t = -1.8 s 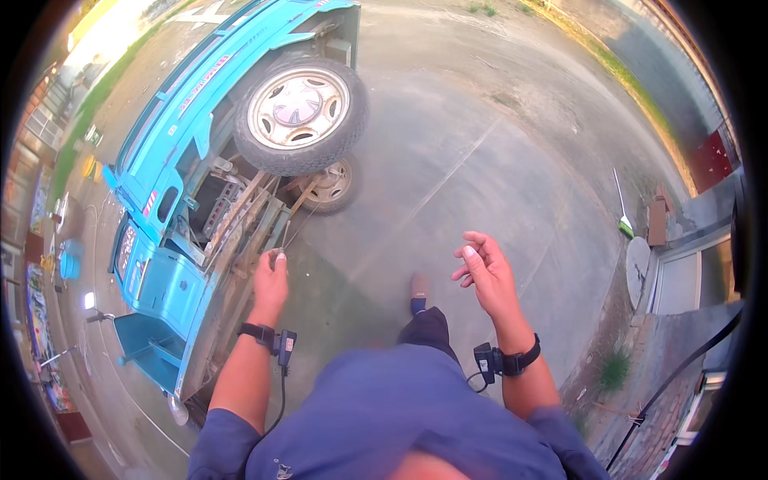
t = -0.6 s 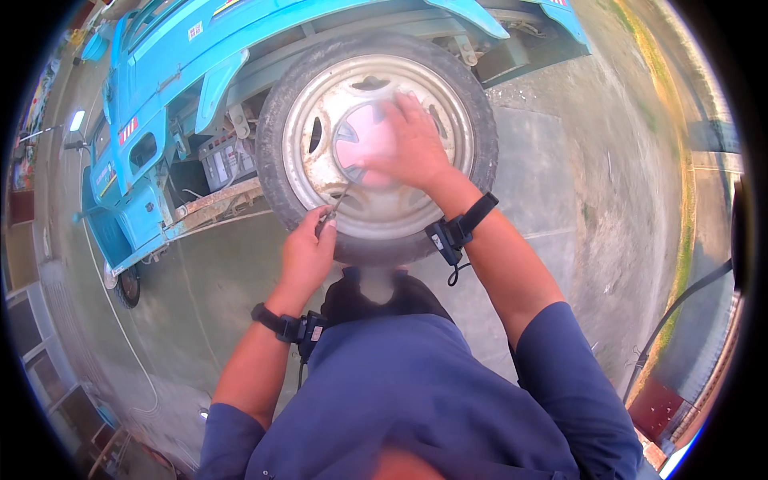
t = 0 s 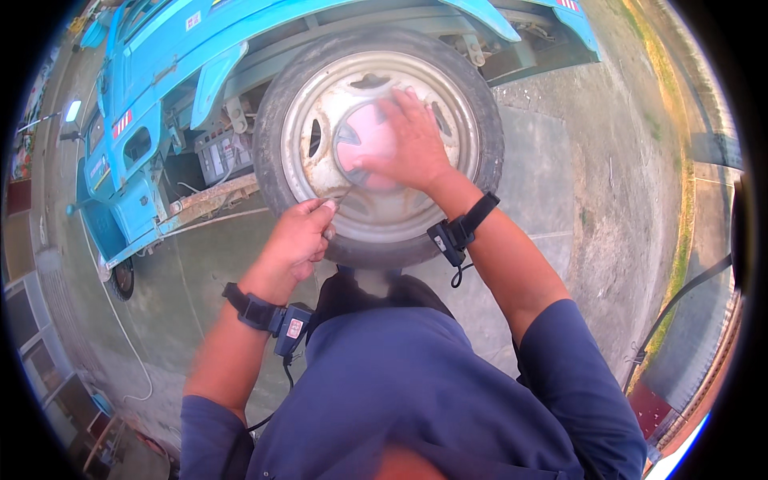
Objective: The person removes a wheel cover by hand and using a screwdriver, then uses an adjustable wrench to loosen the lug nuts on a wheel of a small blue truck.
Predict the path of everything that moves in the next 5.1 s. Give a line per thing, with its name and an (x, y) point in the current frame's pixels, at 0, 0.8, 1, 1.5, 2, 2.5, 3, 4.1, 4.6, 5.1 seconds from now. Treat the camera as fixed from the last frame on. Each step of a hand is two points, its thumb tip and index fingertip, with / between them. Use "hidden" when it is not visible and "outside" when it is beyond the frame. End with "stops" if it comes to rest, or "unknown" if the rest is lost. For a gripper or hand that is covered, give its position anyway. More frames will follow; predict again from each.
round chrome hub cap: (374, 145) (374, 145) (374, 145) (383, 148) (392, 149) (382, 144) (376, 141) (375, 145) (369, 146) (368, 145)
small screwdriver: (331, 206) (345, 210) (352, 216) (344, 209) (351, 229) (347, 223) (347, 213) (327, 204) (346, 218) (341, 209)
left hand: (334, 203)/(338, 206) (351, 212)/(353, 212) (359, 218)/(361, 216) (353, 211)/(355, 211) (354, 236)/(351, 221) (351, 233)/(344, 221) (352, 220)/(345, 212) (340, 211)/(339, 209) (352, 225)/(344, 215) (352, 212)/(354, 216)
right hand: (362, 163)/(385, 101) (366, 166)/(383, 103) (367, 164)/(383, 102) (373, 197)/(374, 125) (389, 181)/(353, 130) (359, 177)/(362, 113) (357, 170)/(368, 106) (371, 183)/(391, 115) (376, 186)/(363, 113) (388, 186)/(365, 118)

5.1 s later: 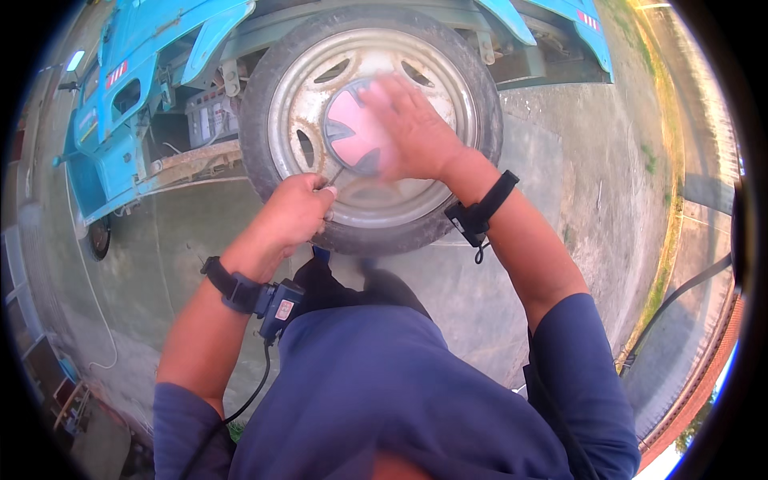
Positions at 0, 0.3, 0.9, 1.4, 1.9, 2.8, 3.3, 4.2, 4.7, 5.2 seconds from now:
small screwdriver: (326, 186) (327, 206) (322, 205) (325, 198) (328, 180) (337, 200) (317, 217) (324, 189) (336, 196) (343, 195)
left hand: (338, 191)/(339, 196) (337, 214)/(331, 205) (326, 217)/(317, 205) (331, 204)/(323, 193) (333, 186)/(327, 183) (347, 205)/(345, 204) (321, 230)/(315, 216) (328, 195)/(326, 186) (345, 200)/(344, 194) (353, 200)/(356, 199)
right hand: (380, 170)/(366, 94) (380, 170)/(370, 93) (383, 166)/(376, 90) (367, 168)/(361, 92) (369, 165)/(361, 89) (380, 168)/(367, 94) (358, 168)/(393, 99) (363, 166)/(365, 86) (370, 168)/(365, 86) (379, 165)/(358, 94)

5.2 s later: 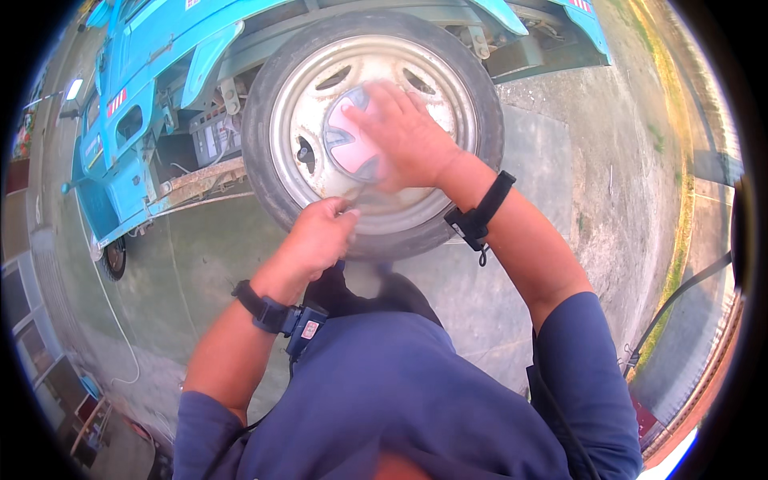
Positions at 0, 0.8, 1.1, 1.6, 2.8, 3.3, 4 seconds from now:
round chrome hub cap: (366, 134) (350, 137) (356, 141) (378, 202) (478, 226) (519, 205) (512, 188)
small screwdriver: (346, 208) (302, 100) (310, 96) hidden (294, 227) (295, 225) hidden
left hand: (355, 212)/(359, 210) (336, 106)/(331, 102) (368, 106)/(360, 95) (396, 273)/(417, 257) (355, 283)/(351, 269) (364, 288)/(360, 272) (468, 316)/(461, 305)
right hand: (378, 175)/(350, 108) (370, 181)/(392, 102) (381, 185)/(416, 99) (450, 239)/(428, 213) (519, 262)/(514, 255) (559, 256)/(554, 255) (454, 338)/(438, 322)

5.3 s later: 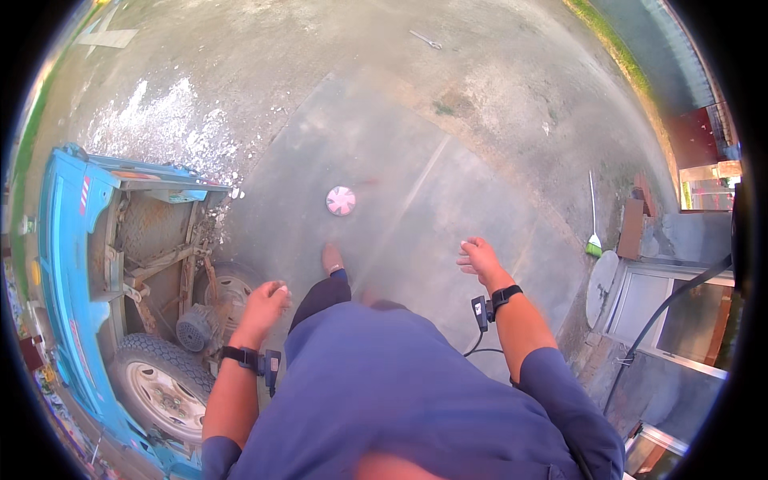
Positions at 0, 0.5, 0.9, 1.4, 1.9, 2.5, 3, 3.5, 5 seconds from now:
silver adjustable wrench: (426, 40) (426, 40) (426, 40) (426, 40) (426, 40) (426, 40) (426, 40) (424, 47) (540, 16)
left hand: (284, 290)/(284, 285) (293, 200)/(292, 200) (329, 141)/(324, 146) (360, 65)/(355, 73) (389, 19)/(385, 24) outside/(419, 2) (431, 9)/(430, 10) (421, 48)/(423, 48) (553, 17)/(558, 24)
right hand: (461, 241)/(467, 236) (464, 214)/(465, 216) (480, 171)/(480, 169) (502, 127)/(500, 134) (491, 113)/(493, 113) (498, 56)/(496, 62) (480, 38)/(480, 46) (473, 38)/(469, 43) (522, 18)/(517, 20)

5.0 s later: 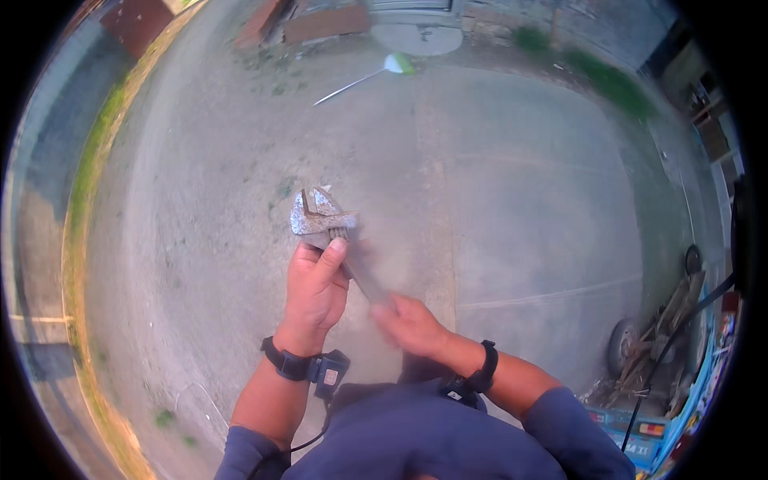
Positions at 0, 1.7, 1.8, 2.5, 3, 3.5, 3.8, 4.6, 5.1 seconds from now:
silver adjustable wrench: (342, 246) (343, 219) (299, 247) (340, 287) (439, 300) (446, 381) (475, 403) (537, 398) (548, 395)
left hand: (343, 208)/(345, 188) (323, 199)/(353, 209) (267, 227)/(303, 236) (314, 298)/(359, 304) (445, 306)/(443, 308) (441, 371)/(434, 357) (472, 388)/(464, 373) (533, 417)/(531, 399) (540, 415)/(537, 396)
right hand: (380, 287)/(377, 295) (335, 253)/(339, 253) (297, 275)/(303, 272) (329, 295)/(332, 287) (401, 378)/(428, 387) outside outside outside outside

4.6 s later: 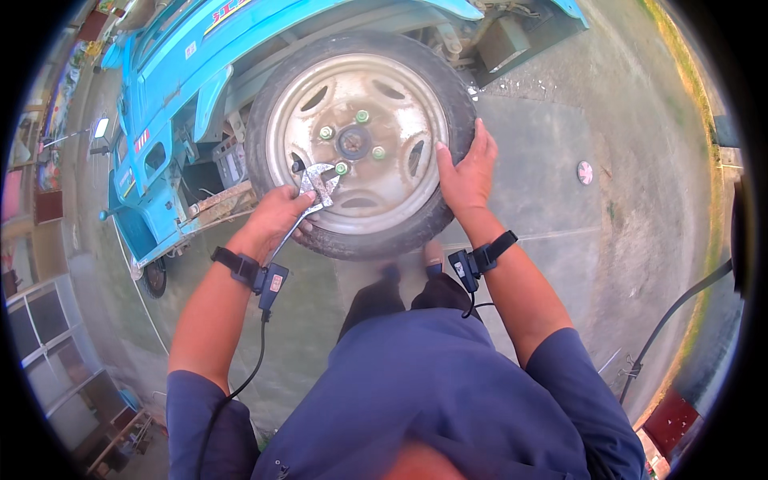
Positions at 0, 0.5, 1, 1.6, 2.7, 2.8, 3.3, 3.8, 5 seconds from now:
silver adjustable wrench: (300, 212) (294, 207) (293, 203) (291, 199) (291, 196) (291, 197) (293, 197) (291, 202) (292, 204)
left hand: (315, 192)/(314, 205) (312, 187)/(311, 201) (318, 185)/(311, 198) (313, 179)/(307, 193) (311, 177)/(307, 191) (310, 177)/(307, 190) (293, 206)/(289, 208) (275, 241)/(269, 253) (274, 242)/(272, 256)

